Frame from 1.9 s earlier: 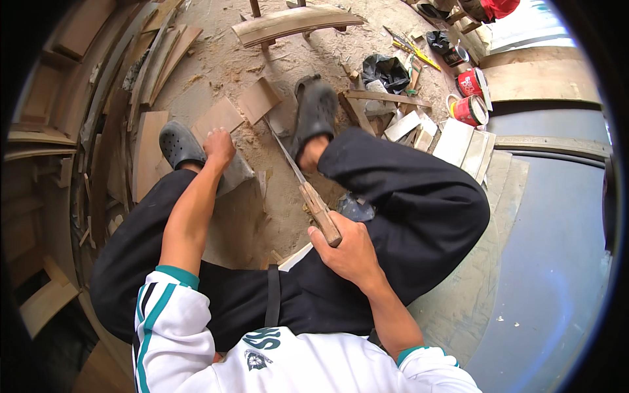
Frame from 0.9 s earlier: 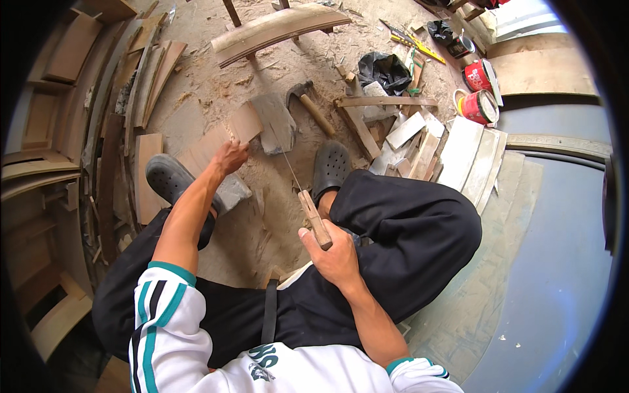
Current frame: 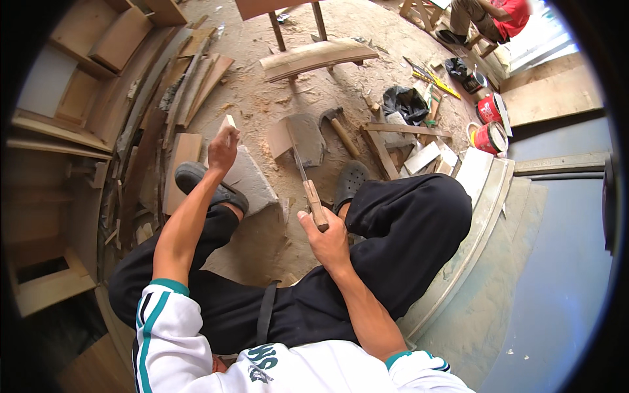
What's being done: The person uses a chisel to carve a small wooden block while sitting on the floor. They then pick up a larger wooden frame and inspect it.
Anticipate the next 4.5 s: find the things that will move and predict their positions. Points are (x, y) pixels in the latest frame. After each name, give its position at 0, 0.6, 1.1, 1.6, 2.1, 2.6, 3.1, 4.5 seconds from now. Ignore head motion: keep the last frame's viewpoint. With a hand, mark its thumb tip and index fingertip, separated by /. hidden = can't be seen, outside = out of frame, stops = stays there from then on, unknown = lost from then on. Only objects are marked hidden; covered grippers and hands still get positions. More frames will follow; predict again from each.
hand saw with wooden handle: (308, 183) (312, 192) (308, 182) (302, 169) (304, 77) (307, 44) (352, 43) (312, 34)
light brown plywood board: (222, 142) (224, 163) (227, 157) (237, 151) (264, 164) (280, 171) (297, 157) (285, 184)
left hand: (236, 130)/(235, 130) (251, 167)/(240, 168) (253, 152)/(224, 137) (249, 162)/(232, 133) (273, 170)/(266, 130) (297, 162)/(291, 126) (325, 157)/(299, 118) (303, 148)/(299, 148)
right hand: (302, 213)/(313, 227) (308, 220)/(320, 231) (299, 221)/(315, 226) (289, 208)/(302, 214) (308, 141)/(316, 130) (319, 112)/(327, 100) (357, 107)/(371, 103) (328, 95)/(338, 93)

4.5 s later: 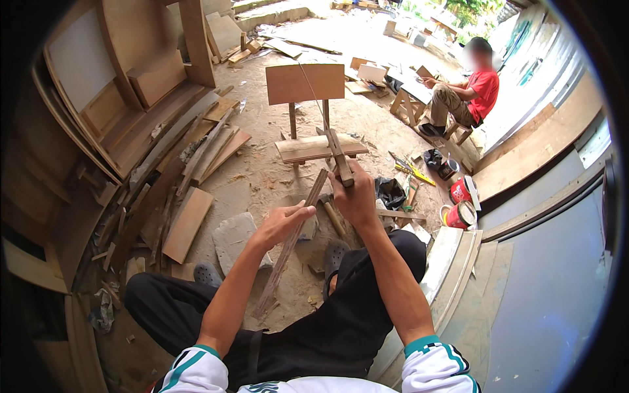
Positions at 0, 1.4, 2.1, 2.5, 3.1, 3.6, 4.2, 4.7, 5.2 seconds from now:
hand saw with wooden handle: (329, 133) (313, 125) (303, 127) (267, 147) (275, 149) (270, 155) (287, 164) (278, 162) (229, 150)
light brown plywood board: (294, 236) (287, 221) (263, 204) (262, 192) (254, 189) (254, 197) (274, 199) (271, 204) (240, 209)
left hand: (311, 211)/(303, 215) (299, 194)/(281, 192) (272, 205)/(253, 179) (280, 215)/(243, 177) (276, 211)/(232, 179) (280, 213)/(226, 185) (289, 221)/(257, 187) (241, 213)/(226, 221) (198, 241)/(209, 253)
right hand: (333, 174)/(339, 174) (309, 162)/(317, 158) (303, 160)/(309, 163) (282, 177)/(288, 174) (286, 182)/(289, 176) (281, 189)/(285, 184) (285, 200)/(297, 190) (293, 191)/(301, 179) (259, 167)/(265, 161)

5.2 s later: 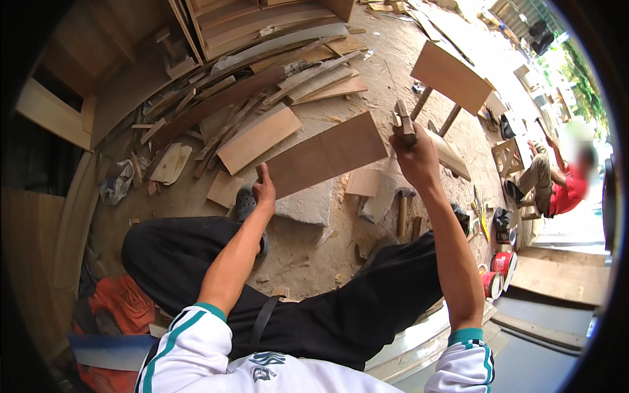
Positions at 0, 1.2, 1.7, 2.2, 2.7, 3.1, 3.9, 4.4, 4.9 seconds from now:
hand saw with wooden handle: (401, 110) (347, 120) (349, 126) (375, 133) (394, 169) (366, 215) (341, 174) stops
light brown plywood board: (324, 154) (256, 129) (262, 129) (262, 123) (293, 175) (327, 189) (376, 228) (385, 239) (371, 240)
reddish-brown plywood board: (258, 139) (258, 139) (254, 131) (252, 123) (274, 150) (299, 148) (355, 188) (351, 193) (344, 198)
plywood board with whitish patches: hidden hidden hidden (246, 119) (275, 137) (303, 135) (361, 179) (356, 186) (348, 189)
left hand: (264, 163)/(266, 178) (233, 156)/(219, 171) (240, 154)/(228, 173) (237, 143)/(221, 158) (219, 168)/(216, 161) (238, 165)/(251, 162) (323, 191)/(307, 175) (315, 198)/(300, 176) (290, 176)/(300, 184)
right hand: (394, 138)/(401, 135) (383, 169)/(384, 164) (385, 176)/(384, 168) (395, 177)/(396, 170) (381, 210)/(399, 201) (362, 238)/(363, 234) (403, 217)/(395, 216) (398, 221)/(396, 219) (398, 213)/(398, 211)

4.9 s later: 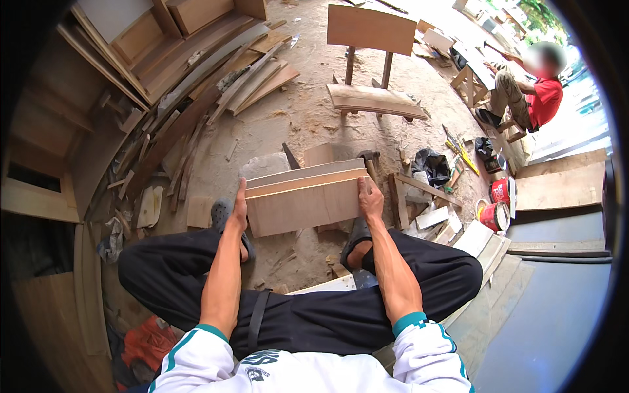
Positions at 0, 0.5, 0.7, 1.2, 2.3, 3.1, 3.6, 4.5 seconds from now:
light brown plywood board: (304, 207) (300, 209) (298, 207) (315, 191) (297, 152) stops
reddish-brown plywood board: (306, 182) (301, 184) (299, 181) (318, 176) (306, 149) (321, 149) stops
plywood board with whitish patches: (305, 172) (299, 175) (295, 173) (252, 177) (222, 146) (292, 187) (288, 201) (289, 205)
left hand: (245, 179)/(262, 183) (249, 185)/(260, 188) (246, 181)/(257, 185) (218, 181)/(221, 183) (198, 191)/(205, 186) (273, 225)/(283, 232) (294, 188)/(267, 180) (291, 196)/(274, 183)
right hand: (362, 177)/(365, 175) (355, 180)/(356, 190) (357, 178)/(360, 188) (366, 191)/(361, 208) (322, 184)/(314, 183) (287, 202)/(296, 190) (291, 222)/(298, 209) (375, 188)/(383, 182)

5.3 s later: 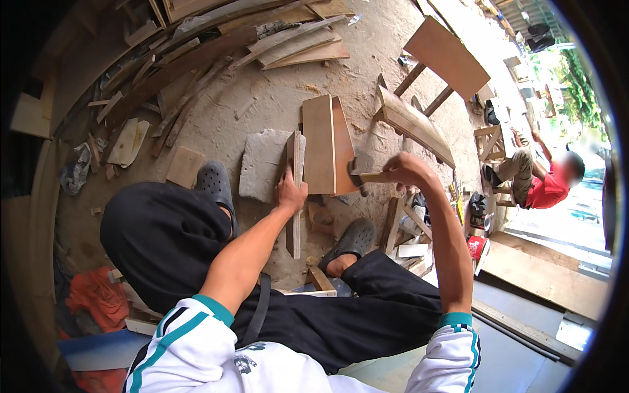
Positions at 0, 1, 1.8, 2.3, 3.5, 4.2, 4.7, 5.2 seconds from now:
claw hammer with wooden handle: (374, 178) (311, 133) (304, 134) (302, 151) (413, 261) (423, 267) (418, 252) (421, 250)
small metal nail: hidden hidden hidden hidden (376, 222) (407, 227) (425, 209) hidden
left hand: (304, 183)/(287, 162) (308, 190)/(293, 161) (306, 188)/(293, 159) (305, 187)/(291, 159) (372, 216)/(368, 221) (401, 225)/(399, 225) (358, 183)/(352, 174) (302, 186)/(278, 156)
right hand: (385, 179)/(386, 176) (315, 107)/(321, 107) (318, 87)/(319, 97) (323, 141)/(319, 154) (482, 264)/(460, 279) (410, 238)/(410, 230) (425, 212)/(422, 210) (434, 215)/(432, 218)

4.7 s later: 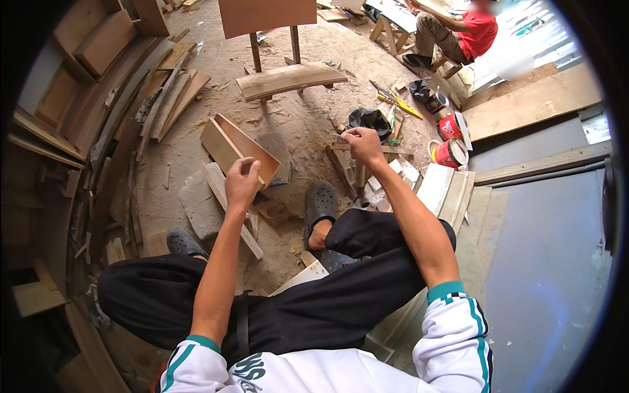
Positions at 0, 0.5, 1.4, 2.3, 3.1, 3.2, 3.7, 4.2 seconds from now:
light brown plywood board: (224, 147) (224, 147) (224, 147) (224, 147) (222, 160) (224, 160) (220, 153) (218, 160)
reddish-brown plywood board: (252, 148) (252, 148) (252, 148) (252, 148) (243, 151) (241, 149) (239, 142) (229, 156)
plywood board with whitish patches: (230, 208) (232, 208) (227, 214) stops
claw hammer with wooden handle: (361, 175) (390, 170) (348, 152) (319, 187) (321, 183) stops
left hand: (259, 164)/(253, 161) (238, 199)/(205, 192) (223, 206)/(200, 197) (210, 212)/(189, 202) (214, 214)/(206, 211) (215, 214)/(210, 215) (215, 217)/(209, 220) (219, 217)/(204, 218)
right hand: (344, 137)/(343, 138) (379, 133)/(381, 137) (327, 123)/(326, 122) (305, 176)/(309, 175) (248, 176)/(267, 154) (247, 176)/(262, 156) (242, 179)/(255, 160) (236, 189)/(249, 173)

